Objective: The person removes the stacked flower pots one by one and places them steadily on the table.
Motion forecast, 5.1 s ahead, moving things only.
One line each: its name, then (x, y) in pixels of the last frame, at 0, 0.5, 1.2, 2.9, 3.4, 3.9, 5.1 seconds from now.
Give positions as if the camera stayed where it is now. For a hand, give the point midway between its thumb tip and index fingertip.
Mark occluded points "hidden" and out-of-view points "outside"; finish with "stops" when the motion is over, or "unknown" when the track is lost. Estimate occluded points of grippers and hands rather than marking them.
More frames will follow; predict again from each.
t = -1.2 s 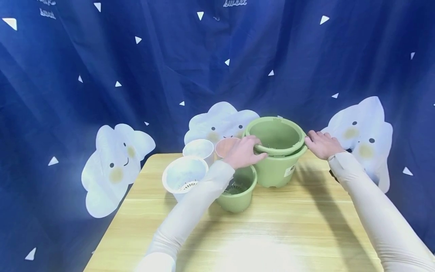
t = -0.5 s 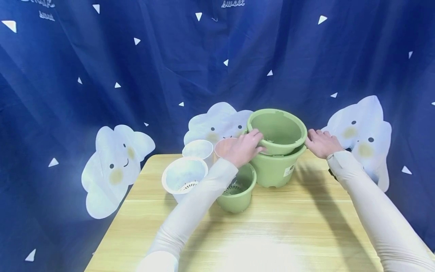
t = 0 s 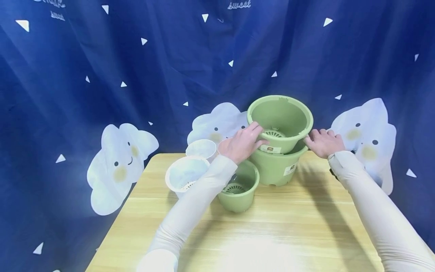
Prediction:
medium green plastic flower pot: (279, 127) (279, 125) (280, 121) (295, 135) (299, 151) (301, 174) hidden
left hand: (267, 139) (266, 138) (267, 135) (272, 153) (272, 171) (274, 191) unknown

